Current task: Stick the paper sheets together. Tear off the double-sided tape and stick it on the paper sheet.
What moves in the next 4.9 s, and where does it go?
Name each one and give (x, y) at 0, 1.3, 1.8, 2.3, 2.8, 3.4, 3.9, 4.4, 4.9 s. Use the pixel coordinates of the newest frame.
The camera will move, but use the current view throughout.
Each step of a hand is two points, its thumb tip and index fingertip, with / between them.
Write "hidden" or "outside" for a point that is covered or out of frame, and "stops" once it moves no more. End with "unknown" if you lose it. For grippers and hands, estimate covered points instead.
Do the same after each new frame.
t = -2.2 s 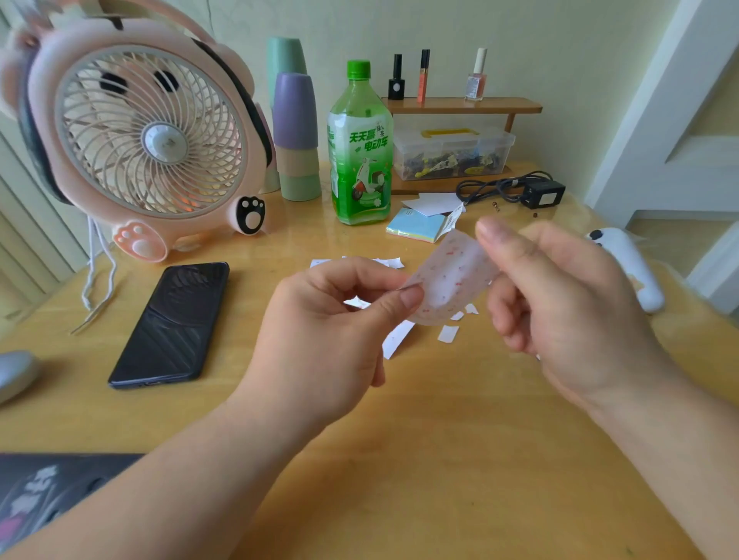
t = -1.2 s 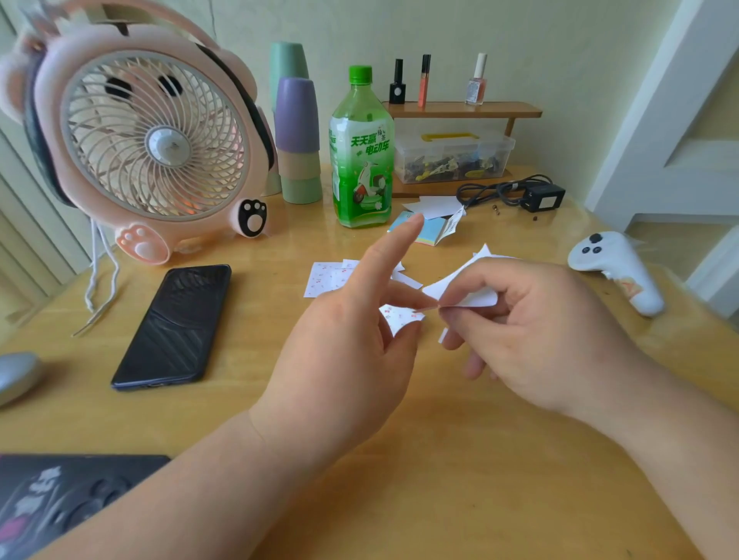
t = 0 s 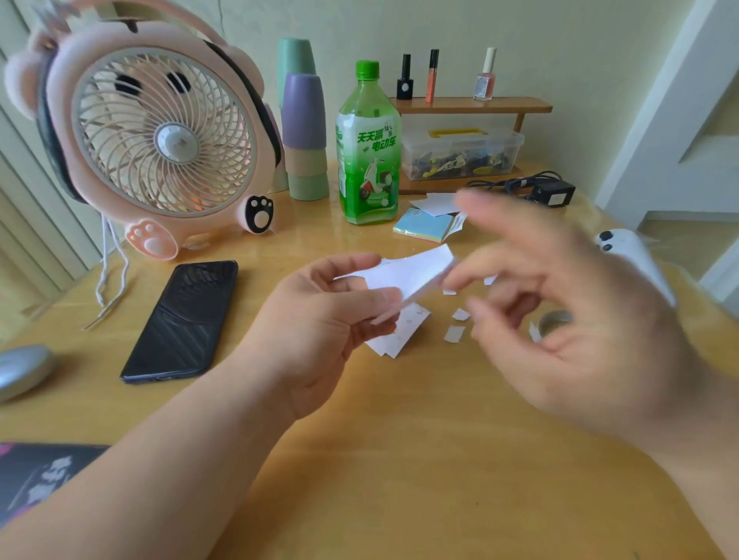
square paper sheet with white back and floral front: (406, 277) (464, 387) (463, 408) stops
roll of white double-sided tape: (552, 328) (568, 351) (523, 309) (455, 312) (442, 327) (449, 345) (475, 300) (496, 264) (541, 329)
left hand: (400, 303)/(383, 263) (446, 367)/(455, 317) (429, 391)/(461, 344) (431, 295)/(436, 286) (421, 266)/(435, 280) (430, 271)/(438, 262) (408, 278)/(417, 271) (400, 270)/(408, 267) (428, 308)/(432, 301)
right hand: (477, 299)/(450, 220) (521, 359)/(528, 323) (530, 316)/(499, 302) (446, 320)/(414, 278) (428, 317)/(407, 234) (420, 278)/(412, 303) (417, 290)/(427, 319) (481, 266)/(465, 226) (506, 333)/(510, 298)

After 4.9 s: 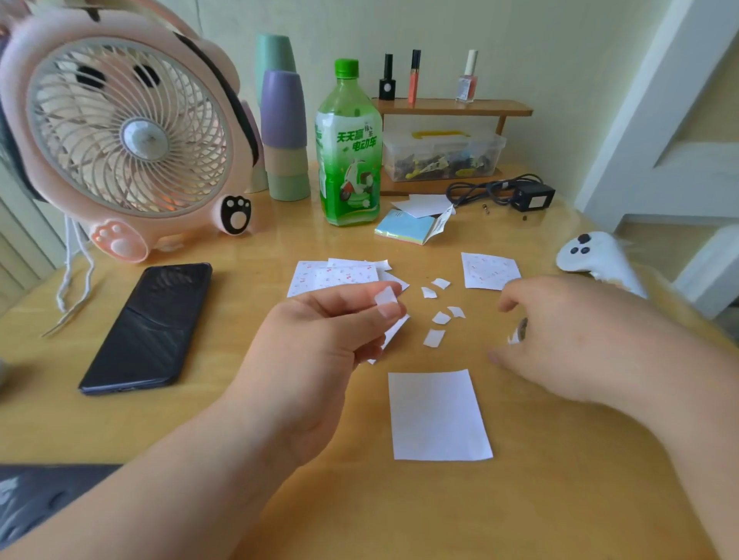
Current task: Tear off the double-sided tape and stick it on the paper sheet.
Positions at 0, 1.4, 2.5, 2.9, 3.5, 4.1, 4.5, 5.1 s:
roll of white double-sided tape: (520, 333) hidden (594, 352) stops
small piece of tape with white backing: (386, 297) hidden (436, 285) (427, 286) hidden hidden hidden hidden
left hand: (404, 313)/(408, 306) (404, 389)/(461, 283) (402, 390)/(460, 284) (433, 313)/(429, 300) (328, 254)/(425, 282) (350, 266)/(444, 276) unknown
right hand: (485, 337)/(489, 301) (434, 295)/(416, 309) (441, 293)/(415, 307) (439, 290)/(408, 314) (423, 296)/(408, 322) (438, 291)/(416, 304) unknown

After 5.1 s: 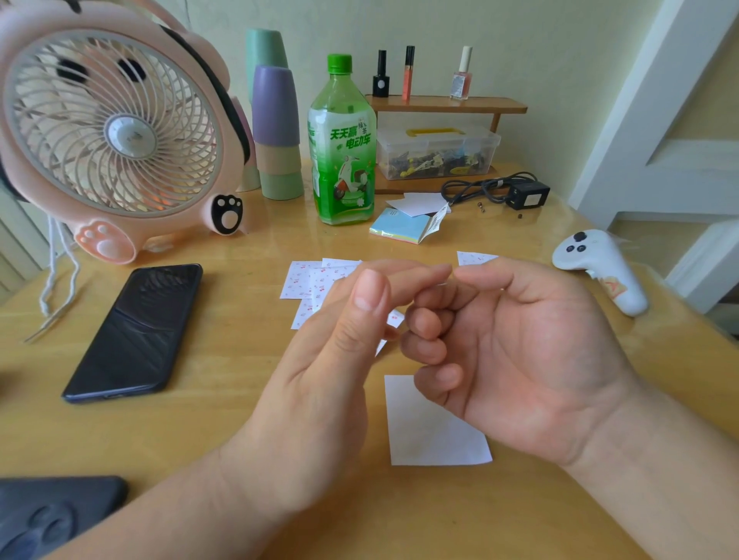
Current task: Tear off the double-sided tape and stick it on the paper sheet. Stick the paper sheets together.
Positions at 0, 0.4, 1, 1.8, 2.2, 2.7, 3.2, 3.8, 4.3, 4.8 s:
square paper sheet with white back and floral front: (434, 425) (434, 425) (434, 425) (434, 425) (434, 425) (434, 425) (441, 432) (445, 340) (436, 322) (439, 303)
small piece of tape with white backing: hidden hidden hidden hidden (425, 304) (454, 310) hidden hidden hidden hidden

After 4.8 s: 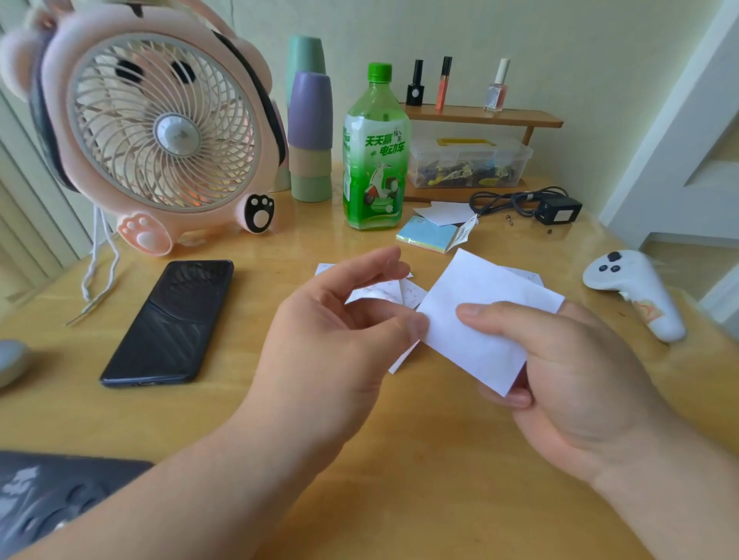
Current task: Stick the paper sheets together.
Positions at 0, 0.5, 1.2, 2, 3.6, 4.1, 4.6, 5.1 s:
square paper sheet with white back and floral front: (485, 319) (502, 309) (508, 293) (485, 317) hidden hidden hidden hidden
left hand: (432, 331)/(411, 257) (431, 330)/(451, 274) (440, 322)/(450, 291) (440, 305)/(447, 297) unknown
right hand: (456, 317)/(455, 310) (481, 303)/(458, 324) (478, 304)/(451, 351) (464, 308)/(501, 228) unknown

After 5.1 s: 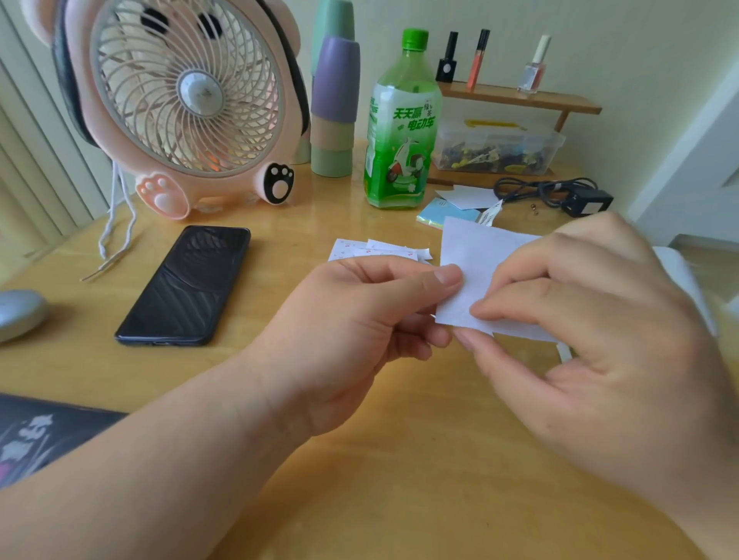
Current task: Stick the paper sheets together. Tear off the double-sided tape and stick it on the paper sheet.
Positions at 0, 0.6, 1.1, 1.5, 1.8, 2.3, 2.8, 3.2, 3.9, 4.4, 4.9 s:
square paper sheet with white back and floral front: hidden (480, 284) (473, 276) (473, 280) (463, 291) (489, 361) (498, 367) (515, 416) (509, 424) stops
roll of white double-sided tape: (567, 352) hidden hidden hidden hidden hidden hidden hidden (592, 369) (495, 318) (462, 331)

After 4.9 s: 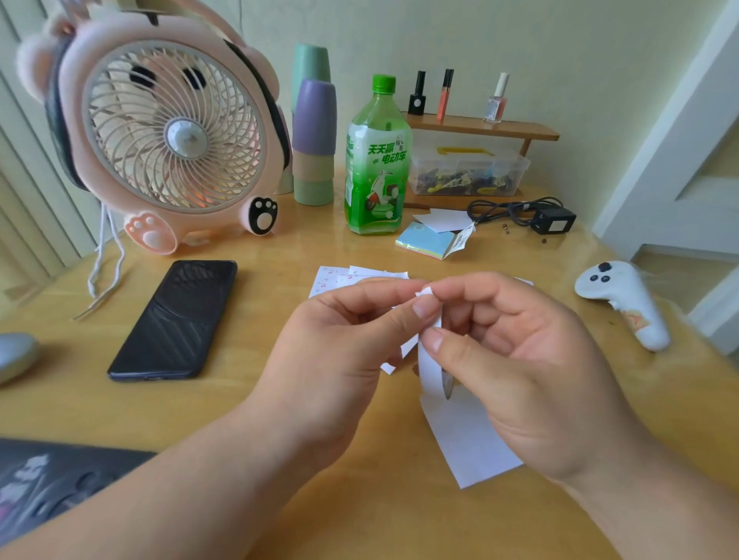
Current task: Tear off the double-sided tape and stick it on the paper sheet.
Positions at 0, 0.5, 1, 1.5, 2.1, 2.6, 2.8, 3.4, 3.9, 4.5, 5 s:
roll of white double-sided tape: (434, 352) (414, 353) (433, 384) (435, 384) (508, 291) (574, 387) (569, 386) (588, 379) (616, 369) (616, 369) hidden
small piece of tape with white backing: hidden hidden hidden hidden (393, 283) (413, 291) (421, 295) (448, 306) (468, 301) (457, 322) (473, 329)
left hand: (432, 306)/(431, 290) (426, 298)/(431, 288) (426, 305)/(435, 290) (440, 298)/(427, 299) (394, 288)/(397, 283) (389, 299)/(395, 298) (395, 306)/(406, 319) (353, 268)/(451, 313) (387, 282)/(467, 303) (381, 272)/(464, 318) (396, 342)/(412, 317)
right hand: (432, 341)/(418, 305) (417, 334)/(422, 275) (415, 324)/(405, 338) (412, 315)/(408, 344) (494, 293)/(497, 304) (522, 337)/(541, 307) (510, 343)/(525, 306) (445, 316)/(446, 349) (460, 312)/(450, 331) (469, 333)/(457, 348) (481, 331)/(496, 337)

